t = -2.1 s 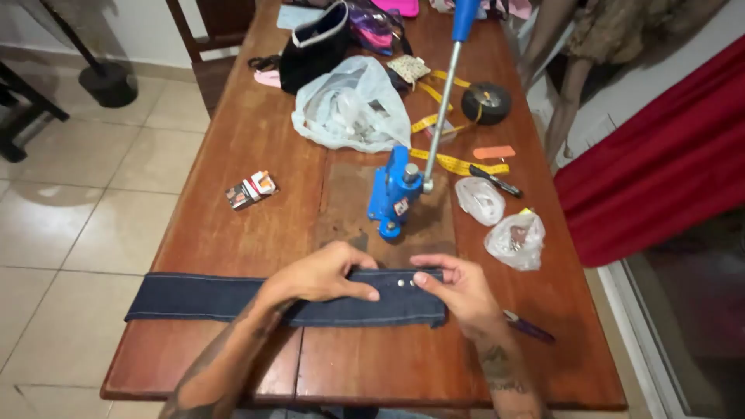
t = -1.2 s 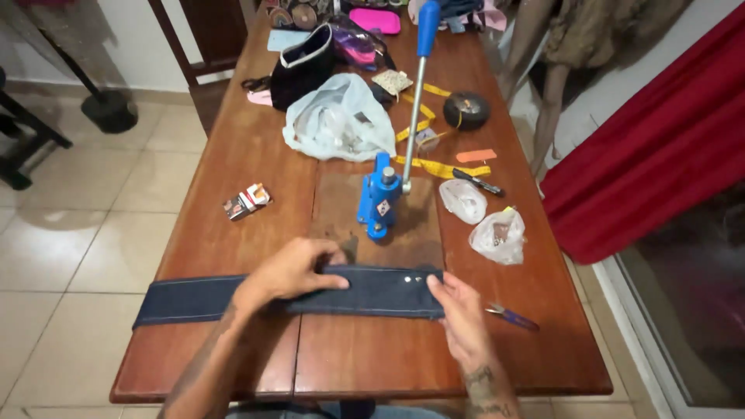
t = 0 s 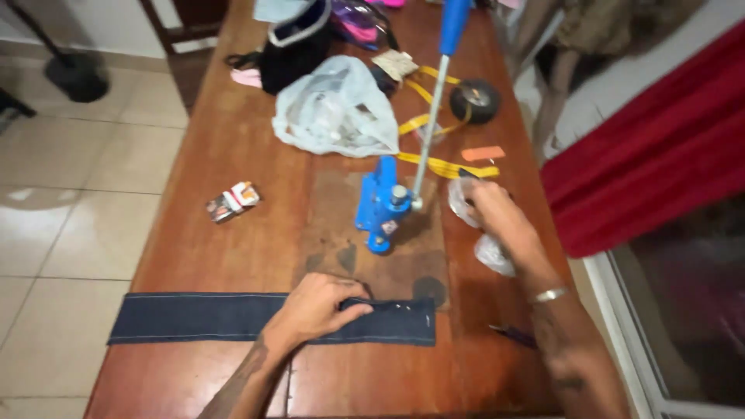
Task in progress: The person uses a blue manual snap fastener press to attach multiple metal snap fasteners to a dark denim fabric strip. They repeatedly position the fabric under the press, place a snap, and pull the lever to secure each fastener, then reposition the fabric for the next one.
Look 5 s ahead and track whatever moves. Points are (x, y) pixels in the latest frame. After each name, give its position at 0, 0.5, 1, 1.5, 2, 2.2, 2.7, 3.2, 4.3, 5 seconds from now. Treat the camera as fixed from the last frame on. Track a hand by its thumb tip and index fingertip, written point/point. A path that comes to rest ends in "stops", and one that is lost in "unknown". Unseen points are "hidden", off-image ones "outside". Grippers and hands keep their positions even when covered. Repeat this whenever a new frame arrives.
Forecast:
dark denim fabric strip: (270, 318) (269, 318) (267, 316) (265, 315) (265, 316) (263, 318) (259, 319) (259, 318) (268, 314) (256, 303)
small metal snap piece: hidden hidden hidden hidden (451, 221) (427, 233) (385, 242) (375, 242) hidden hidden
left hand: (371, 308)/(364, 305) (367, 310)/(364, 306) (368, 309)/(364, 304) (366, 308)/(365, 302) (365, 310)/(364, 303) (363, 310)/(361, 303) (360, 311)/(359, 305) (360, 310)/(358, 305) (361, 280)/(363, 275) (370, 247)/(364, 258)
right hand: (469, 210)/(469, 205) (468, 210)/(461, 202) (475, 207)/(471, 202) (475, 208)/(471, 204) (460, 224)/(463, 214) (429, 239)/(434, 226) (382, 245)/(392, 237) (372, 246)/(385, 242) (394, 275)/(392, 279) (379, 242)/(375, 244)

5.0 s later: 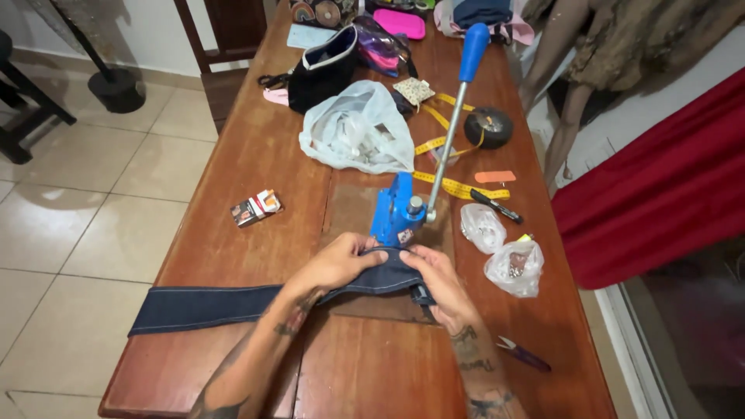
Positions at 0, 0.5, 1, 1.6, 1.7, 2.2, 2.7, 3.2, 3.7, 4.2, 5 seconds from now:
dark denim fabric strip: (277, 303) (275, 296) (274, 297) (289, 277) (293, 278) (289, 275) (288, 279) (288, 282) (284, 283) (279, 279) (277, 278)
small metal snap cap: hidden hidden hidden hidden hidden hidden hidden hidden (431, 249) (402, 245) (403, 245)
left hand: (388, 256)/(381, 267) (389, 246)/(380, 257) (386, 245)/(373, 257) (376, 242)/(383, 219) (396, 257)/(395, 236) (393, 263)/(395, 242) (390, 258)/(389, 242) (396, 262)/(394, 243) (394, 264)/(396, 245) stops
right hand: (397, 251)/(393, 253) (397, 248)/(403, 257) (393, 243)/(392, 244) (402, 247)/(408, 243) (401, 248)/(407, 245) (413, 252)/(419, 251) (525, 254)/(523, 249) (525, 274)/(519, 270) (430, 252)/(432, 247) (400, 246)/(409, 243) (398, 246)/(407, 245)

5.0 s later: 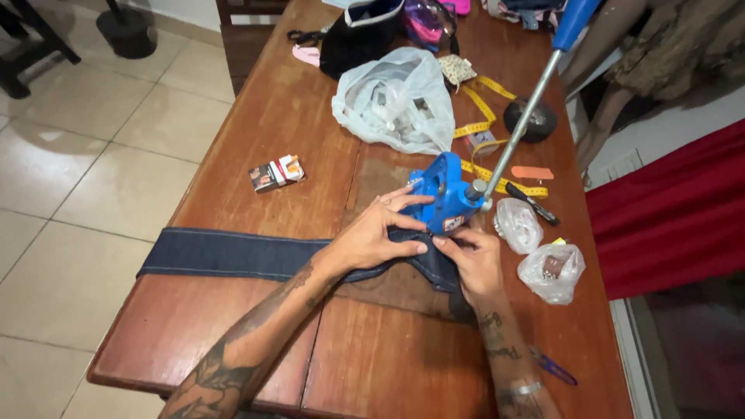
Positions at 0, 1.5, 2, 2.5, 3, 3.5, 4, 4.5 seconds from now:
right hand: (430, 239)/(438, 238) (421, 244)/(437, 234) (419, 233)/(431, 232) (432, 238)/(443, 234) (429, 235)/(457, 228) (426, 236)/(454, 220) (421, 240)/(439, 220) (422, 239)/(435, 237)

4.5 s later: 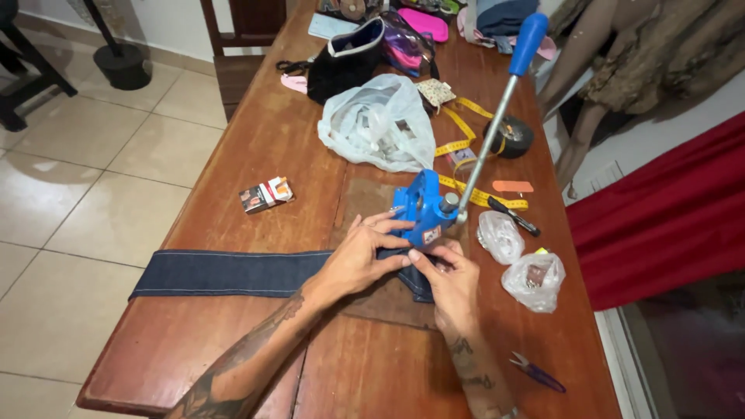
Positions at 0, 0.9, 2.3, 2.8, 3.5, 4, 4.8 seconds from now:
right hand: (408, 251)/(420, 249) (400, 308)/(402, 305) (289, 310)/(291, 315) (433, 258)/(430, 255) (422, 248)/(429, 253) (413, 244)/(427, 247) (420, 248)/(425, 252)

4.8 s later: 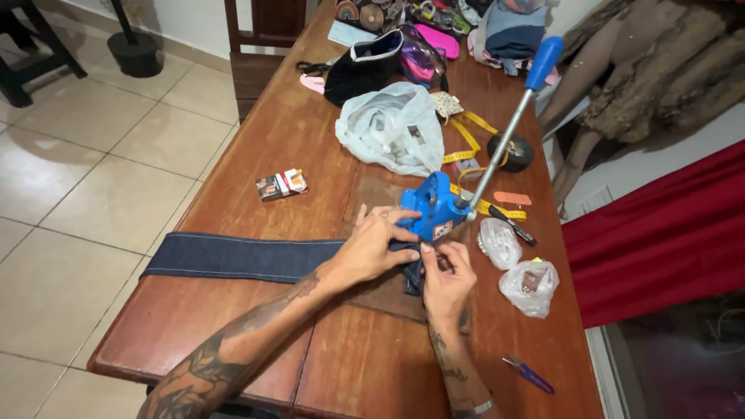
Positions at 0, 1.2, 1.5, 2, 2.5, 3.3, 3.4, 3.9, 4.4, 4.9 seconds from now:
left hand: (416, 258)/(422, 240) (422, 249)/(421, 249) (419, 248)/(419, 245) (416, 249)/(418, 243) (416, 248)/(420, 241) (414, 242)/(417, 242) stops

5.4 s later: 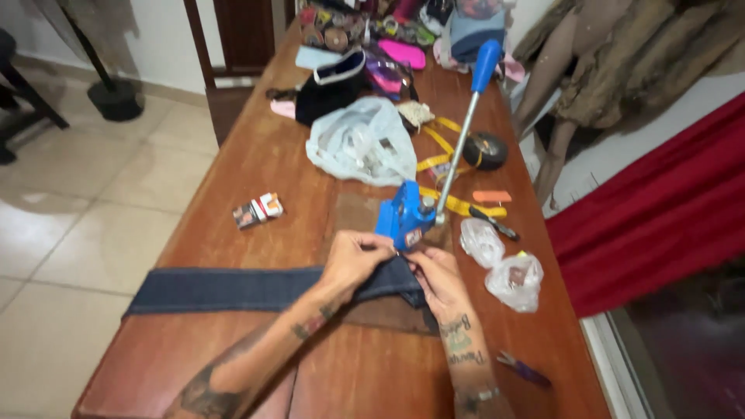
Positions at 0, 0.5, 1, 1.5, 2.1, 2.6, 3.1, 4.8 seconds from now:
dark denim fabric strip: (282, 289) (283, 281) (278, 279) (284, 276) (278, 276) (285, 281) (279, 273) (284, 281)
blue snap press with lever: (407, 216) (407, 216) (407, 216) (413, 212) (391, 214) (409, 217) (432, 210) (406, 215)
left hand: (393, 248)/(397, 245) (390, 259)/(396, 242) (389, 258)/(397, 249) (394, 256)/(400, 246) (390, 254)/(398, 244) (381, 255)/(390, 252) (378, 255)/(385, 252) (377, 217)/(401, 212)
right hand: (402, 254)/(406, 257) (403, 251)/(409, 254) (412, 251)/(415, 251) (496, 35)/(526, 23) (547, 128)/(515, 183) (543, 143)/(514, 191) (531, 186)/(509, 227) unknown

